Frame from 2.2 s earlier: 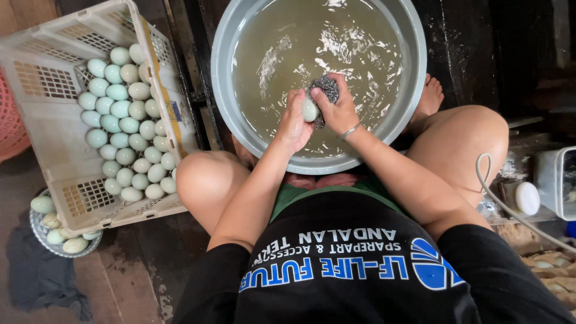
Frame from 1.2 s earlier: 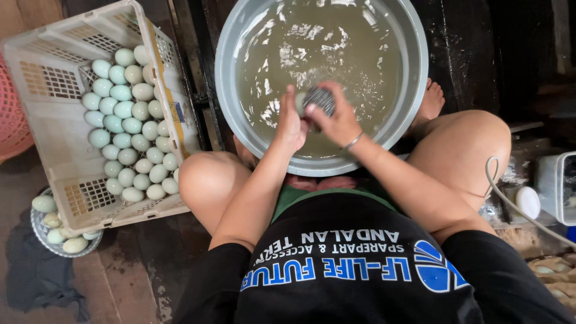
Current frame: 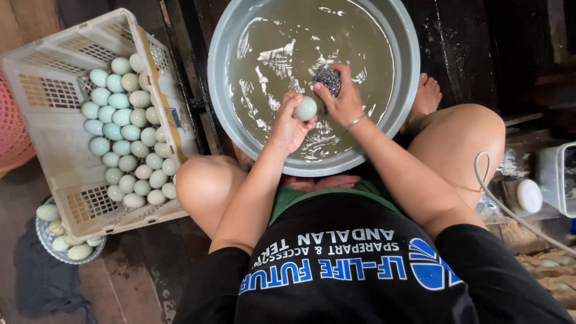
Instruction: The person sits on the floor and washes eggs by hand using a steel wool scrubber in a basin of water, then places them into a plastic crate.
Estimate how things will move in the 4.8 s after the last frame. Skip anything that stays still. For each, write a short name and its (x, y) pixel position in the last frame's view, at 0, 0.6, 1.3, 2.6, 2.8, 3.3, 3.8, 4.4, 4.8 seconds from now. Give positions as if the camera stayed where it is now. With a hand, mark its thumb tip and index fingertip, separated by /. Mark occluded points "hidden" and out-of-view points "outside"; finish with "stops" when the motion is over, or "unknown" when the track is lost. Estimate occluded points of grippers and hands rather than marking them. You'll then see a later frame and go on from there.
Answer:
steel wool scrubber: (328, 82) (315, 95) (314, 99) (309, 108) (314, 99) (317, 97) (315, 100) (332, 80) (315, 103)
left hand: (300, 95)/(298, 98) (291, 93)/(304, 94) (293, 97)/(305, 95) (294, 95)/(303, 98) (292, 96)/(307, 103) (296, 94)/(304, 98) (297, 100)/(305, 99) (288, 91)/(300, 97) (294, 95)/(304, 99)
right hand: (315, 82)/(330, 64) (307, 97)/(315, 83) (303, 103)/(314, 84) (297, 114)/(305, 93) (300, 105)/(311, 85) (305, 102)/(314, 84) (304, 104)/(316, 83) (318, 86)/(335, 72) (302, 106)/(314, 88)

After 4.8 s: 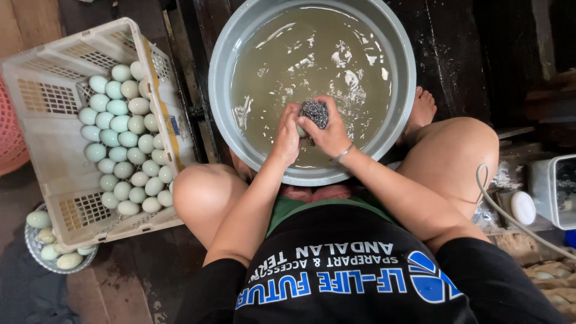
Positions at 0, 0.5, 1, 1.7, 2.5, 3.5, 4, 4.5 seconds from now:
steel wool scrubber: (313, 113) (322, 99) (317, 104) (319, 103) (343, 119) (359, 106) hidden hidden
pale blue-green egg: (301, 129) (305, 124) (306, 124) (197, 109) (44, 88) (72, 101) (85, 106) (85, 106)
left hand: (293, 106)/(303, 110) (298, 108)/(307, 113) (282, 101)/(305, 110) (311, 132)/(307, 114) (52, 85)/(26, 81) outside (213, 74)/(222, 62) (298, 151)/(296, 147)
right hand: (301, 116)/(313, 99) (310, 103)/(324, 87) (303, 110)/(315, 95) (318, 115)/(324, 95) (337, 128)/(347, 111) (352, 115)/(361, 83) (320, 181)/(325, 160) (312, 163)/(316, 151)

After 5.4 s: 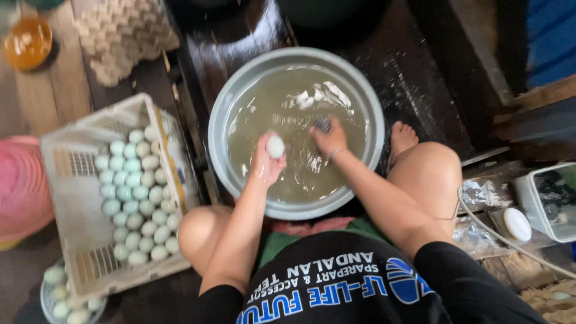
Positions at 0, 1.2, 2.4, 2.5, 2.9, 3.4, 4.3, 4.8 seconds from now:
steel wool scrubber: (322, 125) (316, 125) (310, 127) (314, 121) (296, 151) (307, 132) (295, 152) (306, 140)
pale whitish-blue egg: (275, 146) (299, 158) (299, 158) (300, 158) (298, 157) stops
left hand: (267, 134)/(278, 134) (289, 142)/(300, 148) (290, 142)/(298, 145) (290, 142)/(301, 146) (279, 141)/(287, 143) (288, 143)/(295, 147) (282, 141)/(295, 145) (289, 144)/(299, 150)
right hand: (310, 129)/(325, 121) (304, 126)/(320, 117) (299, 133)/(310, 122) (302, 128)/(315, 112) (288, 158)/(295, 136) (298, 137)/(305, 127) (285, 157)/(292, 143) (297, 146)/(307, 131)

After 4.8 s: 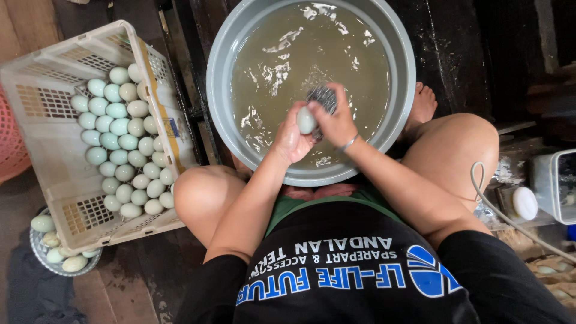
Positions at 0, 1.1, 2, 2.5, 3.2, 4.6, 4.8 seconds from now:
steel wool scrubber: (322, 101) (316, 103) (312, 116) (317, 104) (310, 114) (322, 98) (312, 107)
left hand: (302, 103)/(312, 111) (298, 100)/(304, 106) (296, 102)/(300, 105) (297, 104)/(301, 106) (296, 101)/(307, 99) (302, 102)/(310, 109) (297, 103)/(304, 104)
right hand: (311, 106)/(324, 89) (307, 105)/(316, 90) (298, 119)/(310, 101) (305, 108)/(317, 93) (295, 115)/(308, 95) (313, 100)/(323, 89) (301, 115)/(310, 95)

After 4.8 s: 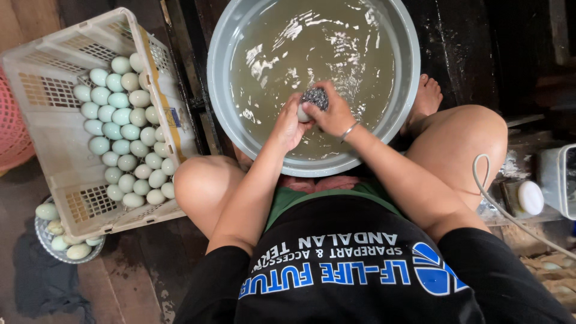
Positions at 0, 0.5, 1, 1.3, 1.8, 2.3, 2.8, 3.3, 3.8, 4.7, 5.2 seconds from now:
steel wool scrubber: (314, 99) (307, 104) (321, 98) (303, 107) (328, 102) (352, 92) (370, 97) (356, 102) (320, 99) hidden hidden
pale whitish-blue egg: (303, 112) (298, 113) (304, 108) (268, 89) (177, 39) outside (31, 62) (77, 74) stops
left hand: (299, 94)/(306, 95) (299, 92)/(308, 99) (295, 91)/(306, 100) (292, 87)/(301, 92) (162, 67)/(135, 36) outside outside outside (148, 112)/(148, 102) outside (203, 272)/(216, 252)
right hand: (302, 107)/(312, 86) (298, 111)/(305, 93) (315, 110)/(325, 92) (293, 114)/(297, 95) (323, 111)/(329, 92) (347, 104)/(355, 81) (358, 111)/(367, 87) (352, 113)/(356, 90) (319, 111)/(314, 95) (246, 224)/(228, 207) (284, 212)/(294, 199)

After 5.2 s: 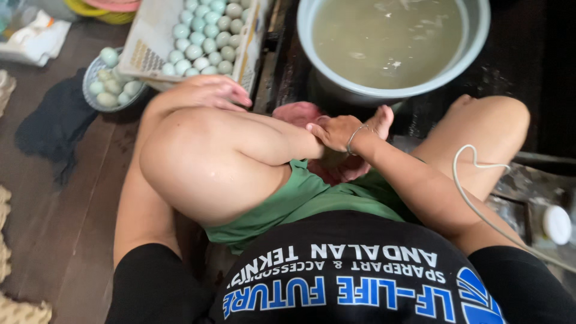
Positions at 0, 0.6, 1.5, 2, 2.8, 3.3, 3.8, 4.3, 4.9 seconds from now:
steel wool scrubber: hidden hidden hidden hidden hidden hidden (368, 46) (356, 27) (364, 27)
left hand: (228, 88)/(244, 91) (308, 41)/(315, 34) (344, 65)/(338, 68) (342, 84)/(340, 87) (341, 5)/(348, 16) outside/(343, 11) (335, 12)/(344, 19) (342, 14)/(353, 23) (350, 18)/(356, 24)
right hand: (308, 126)/(317, 134) (340, 148)/(344, 146) (372, 86)/(374, 80) (374, 82)/(379, 75) (375, 103)/(379, 103) (349, 95)/(354, 89) (361, 51)/(370, 40) (343, 31)/(359, 13) (353, 28)/(375, 11)

